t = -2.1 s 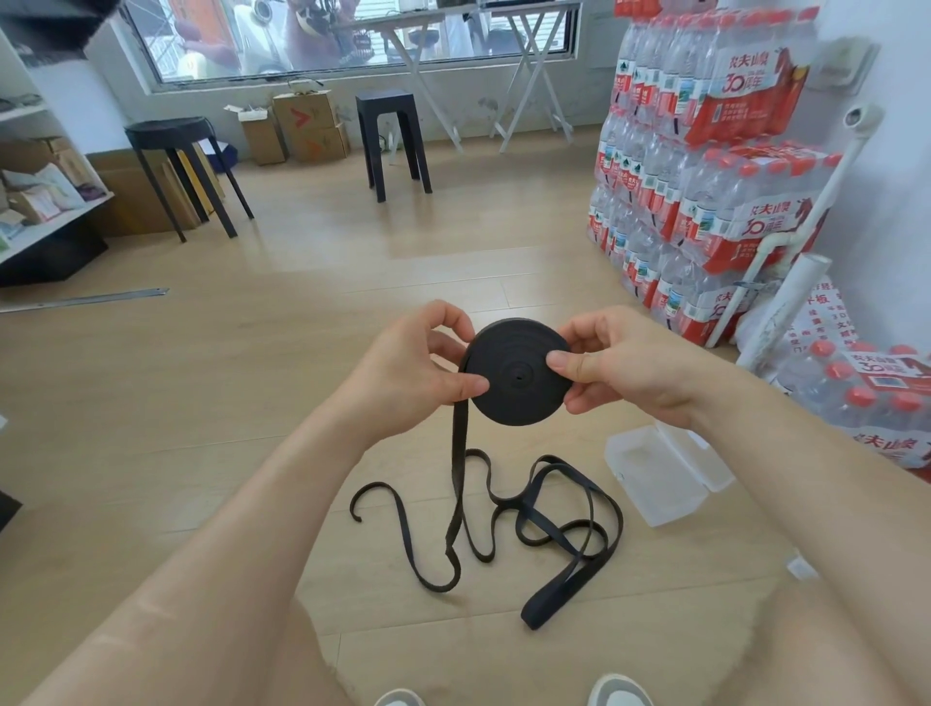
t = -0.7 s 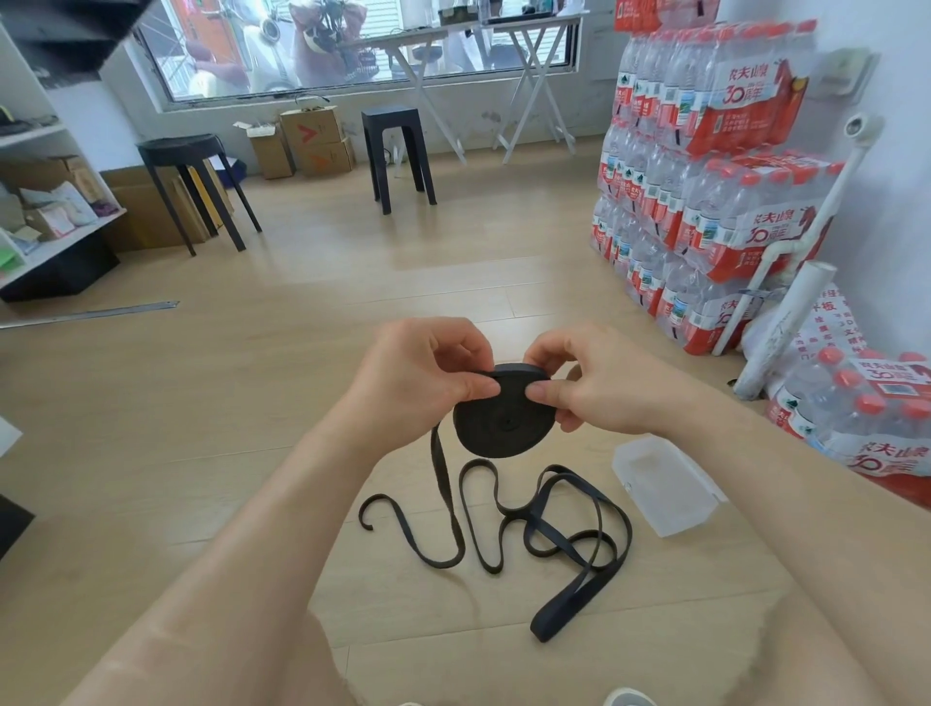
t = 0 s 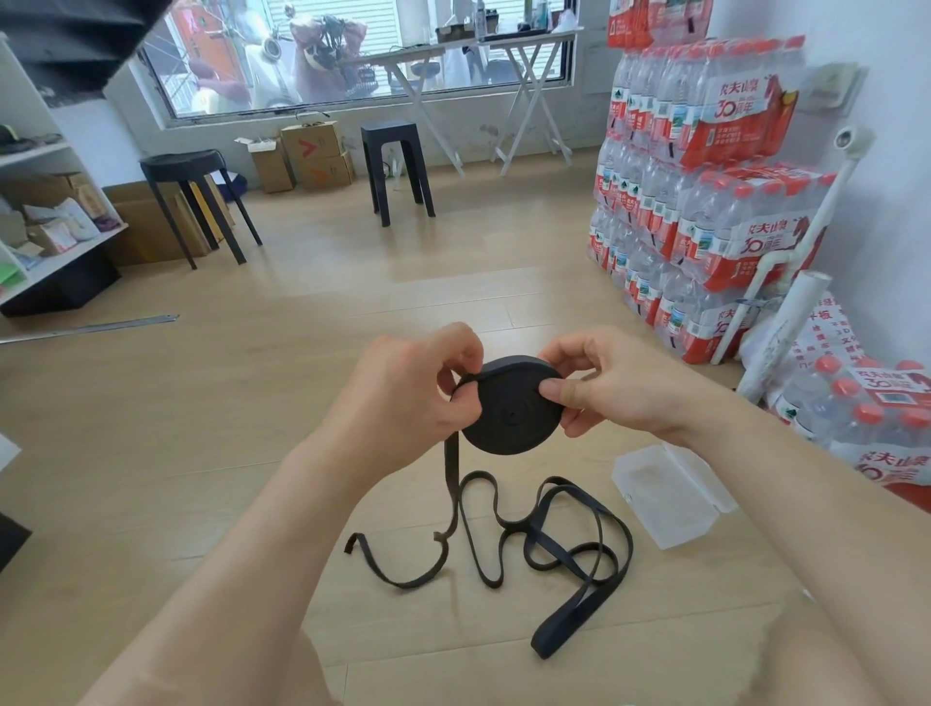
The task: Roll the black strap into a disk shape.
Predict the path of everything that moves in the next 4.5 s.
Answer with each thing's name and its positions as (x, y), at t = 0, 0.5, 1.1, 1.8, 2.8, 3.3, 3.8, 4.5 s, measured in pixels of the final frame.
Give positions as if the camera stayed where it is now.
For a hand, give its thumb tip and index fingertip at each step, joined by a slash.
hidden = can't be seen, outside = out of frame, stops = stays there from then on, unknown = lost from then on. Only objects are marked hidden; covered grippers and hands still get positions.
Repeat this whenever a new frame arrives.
coiled black strap: (511, 406) (513, 385) (504, 356) (504, 430) (503, 378) (493, 433) (498, 420) (501, 389)
left hand: (468, 386)/(475, 371) (481, 381)/(464, 372) (470, 362)/(475, 302) (492, 400)/(492, 384) (463, 382)/(451, 355) (462, 404)/(497, 375) (490, 399)/(479, 384) (466, 378)/(449, 364)
right hand: (541, 384)/(529, 381) (546, 369)/(534, 365) (535, 361)/(523, 360) (518, 398)/(516, 391) (543, 369)/(529, 359) (490, 399)/(474, 375) (510, 396)/(502, 390) (528, 371)/(516, 355)

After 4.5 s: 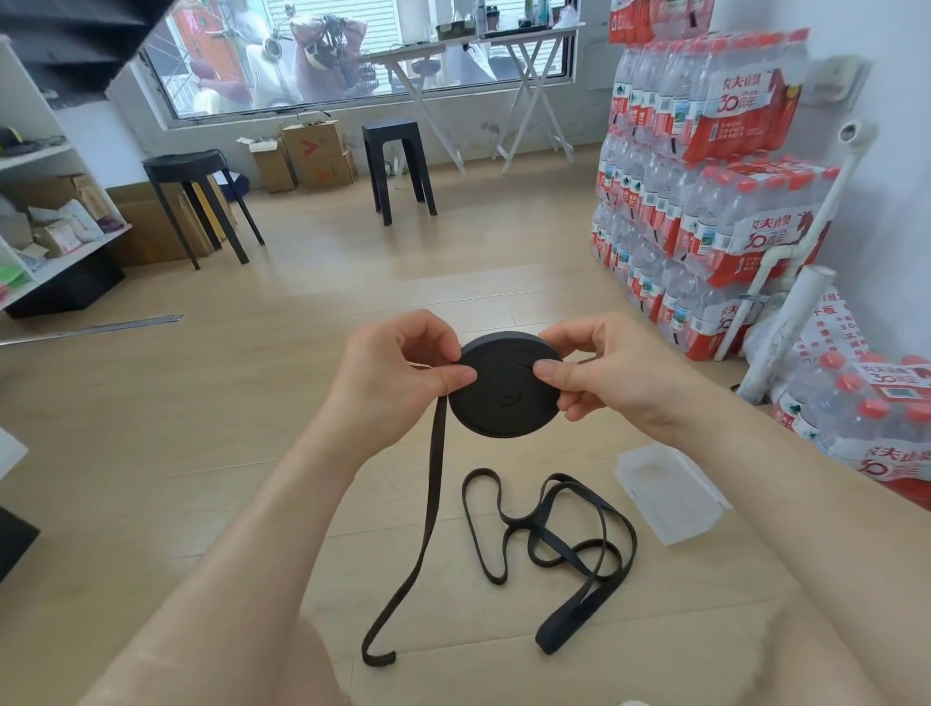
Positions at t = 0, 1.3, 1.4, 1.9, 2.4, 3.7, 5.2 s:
coiled black strap: (505, 386) (497, 417) (497, 426) (500, 417) (502, 388) (496, 405) (496, 364)
left hand: (470, 375)/(453, 361) (468, 392)/(504, 370) (468, 399)/(509, 375) (480, 401)/(478, 365) (467, 392)/(460, 359) (474, 379)/(477, 364) (454, 359)/(444, 330)
right hand: (531, 368)/(519, 352) (504, 386)/(488, 338) (498, 391)/(484, 371) (504, 395)/(500, 388) (529, 363)/(523, 357) (511, 385)/(502, 376) (525, 372)/(512, 366)

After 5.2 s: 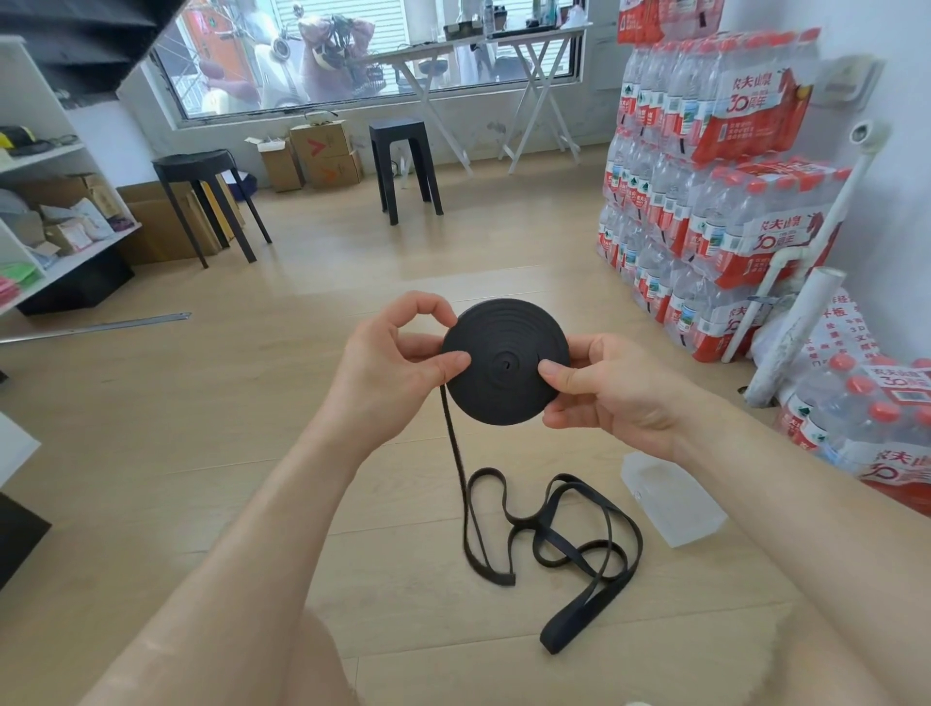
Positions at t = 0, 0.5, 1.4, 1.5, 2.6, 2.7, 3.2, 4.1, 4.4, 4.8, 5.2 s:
coiled black strap: (505, 362) (499, 424) (499, 399) (496, 408) (497, 428) (497, 426) (504, 406) (514, 373) (514, 363) (515, 359) (511, 345)
left hand: (463, 357)/(453, 329) (472, 390)/(504, 372) (451, 383)/(482, 359) (452, 385)/(485, 364) (475, 403)/(491, 380) (478, 401)/(495, 378) (480, 382)/(484, 369) (464, 353)/(458, 347) (459, 352)/(467, 327) (462, 348)/(453, 330) (460, 358)/(453, 308)
right hand: (533, 372)/(520, 365) (498, 395)/(480, 360) (521, 378)/(514, 364) (513, 390)/(505, 369) (500, 399)/(474, 370) (502, 395)/(489, 379) (518, 383)/(515, 370) (548, 351)/(543, 345) (545, 349)/(542, 344) (546, 347)/(541, 345) (542, 351)/(532, 350)

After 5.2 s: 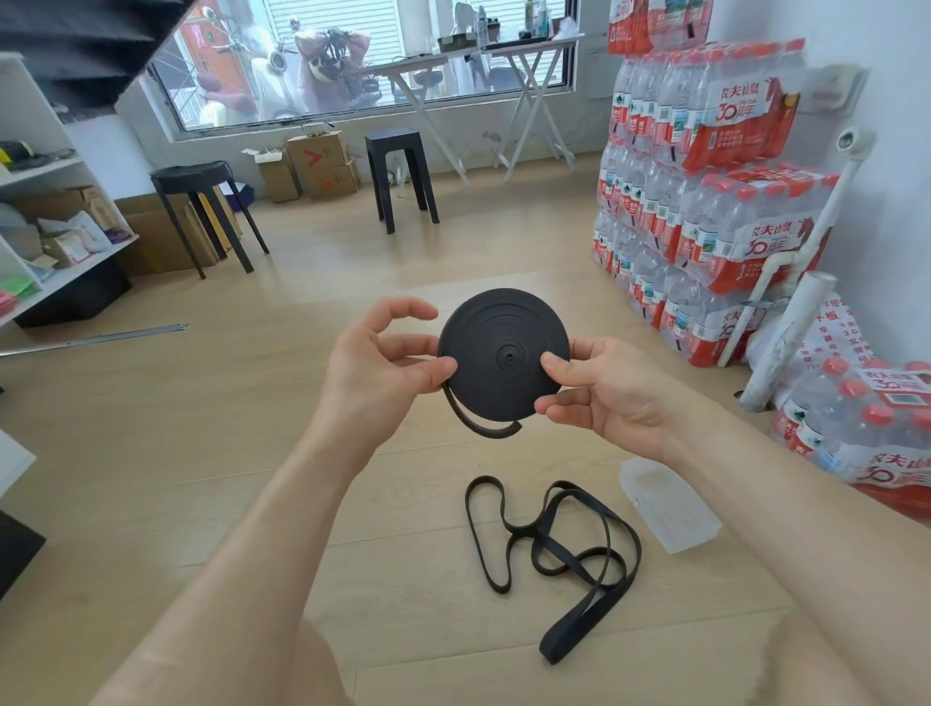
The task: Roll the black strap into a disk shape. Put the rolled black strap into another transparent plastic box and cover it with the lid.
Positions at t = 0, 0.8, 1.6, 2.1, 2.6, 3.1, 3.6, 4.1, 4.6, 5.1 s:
coiled black strap: (503, 355) (501, 440) (509, 407) (522, 379) (540, 445) (751, 463) (718, 517) (776, 548) (786, 567) (771, 602)
transparent plastic box with hinged lid: (671, 504) (671, 504) (671, 504) (671, 504) (671, 504) (671, 504) (671, 504) (724, 455) (758, 516) (744, 541)
left hand: (452, 369)/(444, 320) (466, 410)/(527, 371) (472, 388)/(455, 370) (485, 366)/(472, 335) (525, 394)/(560, 374) (721, 400)/(773, 387) (712, 485)/(723, 475) (667, 519)/(677, 525) (703, 585)/(729, 576) (706, 618)/(715, 576)
right hand: (534, 361)/(524, 359) (504, 406)/(494, 397) (536, 369)/(523, 364) (555, 357)/(544, 361) (557, 394)/(549, 375) (768, 416)/(785, 393) (733, 491)/(735, 475) (809, 532)/(807, 521) (826, 561)/(819, 548) (811, 597)/(805, 586)

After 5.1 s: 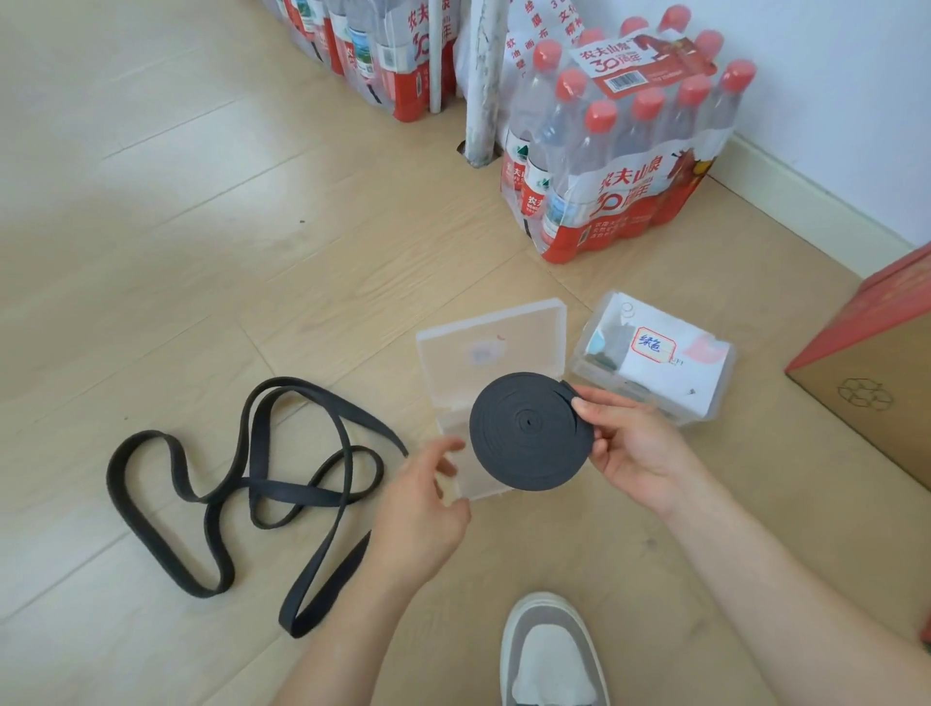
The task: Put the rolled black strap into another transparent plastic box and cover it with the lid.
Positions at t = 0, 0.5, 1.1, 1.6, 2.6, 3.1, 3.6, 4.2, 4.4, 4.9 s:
coiled black strap: (531, 431) (523, 453) (517, 442) (515, 441) (513, 431) (501, 422) (469, 436) (495, 438) stops
black loop band: (276, 492) (276, 492) (276, 492) (276, 492) (276, 492) (276, 492) (276, 492) (243, 507) (11, 665) hidden
left hand: (467, 497)/(467, 436) (538, 487)/(494, 429) (533, 473)/(489, 424) (532, 457)/(484, 431) (525, 456)/(529, 434) (518, 455)/(520, 445) (396, 459)/(401, 423) (294, 545)/(310, 537) outside unknown
right hand: (568, 407)/(560, 391) (547, 416)/(538, 416) (559, 415)/(559, 408) (533, 422)/(537, 427) (545, 439)/(532, 432) (532, 445)/(522, 446) (482, 427)/(457, 402) (334, 566)/(308, 432) (93, 625)/(48, 377) unknown

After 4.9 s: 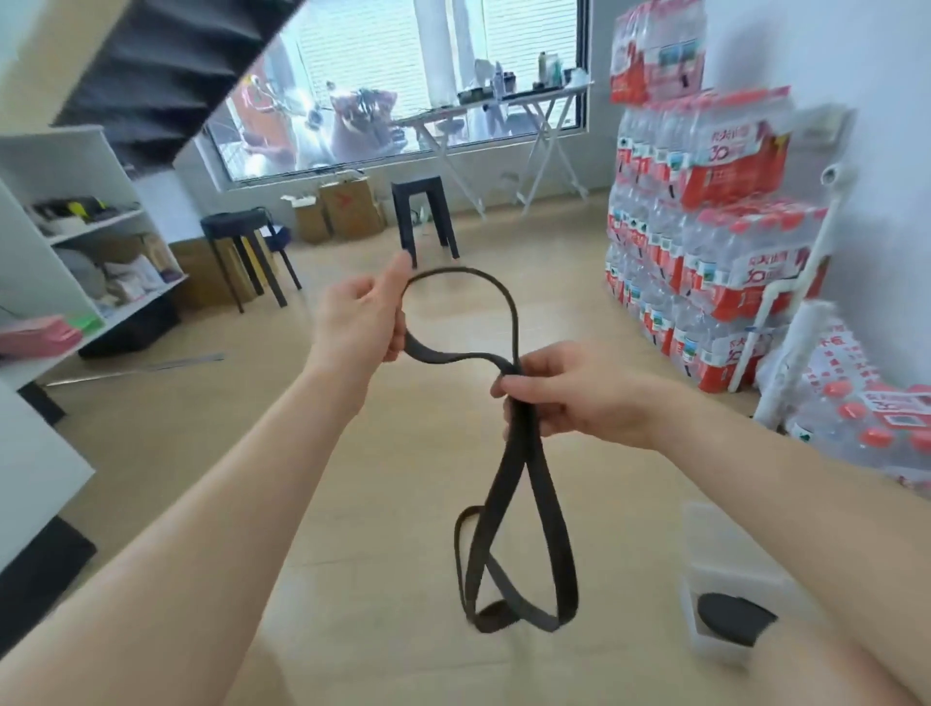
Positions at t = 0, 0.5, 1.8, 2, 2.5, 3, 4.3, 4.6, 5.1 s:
black loop band: (519, 444) (475, 422) (460, 575) (453, 564) (439, 444) (466, 443) (485, 485) (498, 486) (501, 479)
left hand: (414, 252)/(417, 304) (456, 445)/(466, 459) (387, 623)/(390, 616) (403, 578)/(399, 580) (398, 326)/(397, 344) (483, 160)/(409, 206) (473, 360)/(472, 354) (463, 364)/(471, 354) (467, 357)/(479, 347)
right hand: (500, 388)/(496, 400) (526, 319)/(514, 341) (466, 629)/(456, 606) (446, 595)/(436, 563) (399, 415)/(395, 400) (447, 367)/(406, 374) (466, 385)/(461, 387) (474, 387)/(466, 390) (476, 378)/(469, 383)

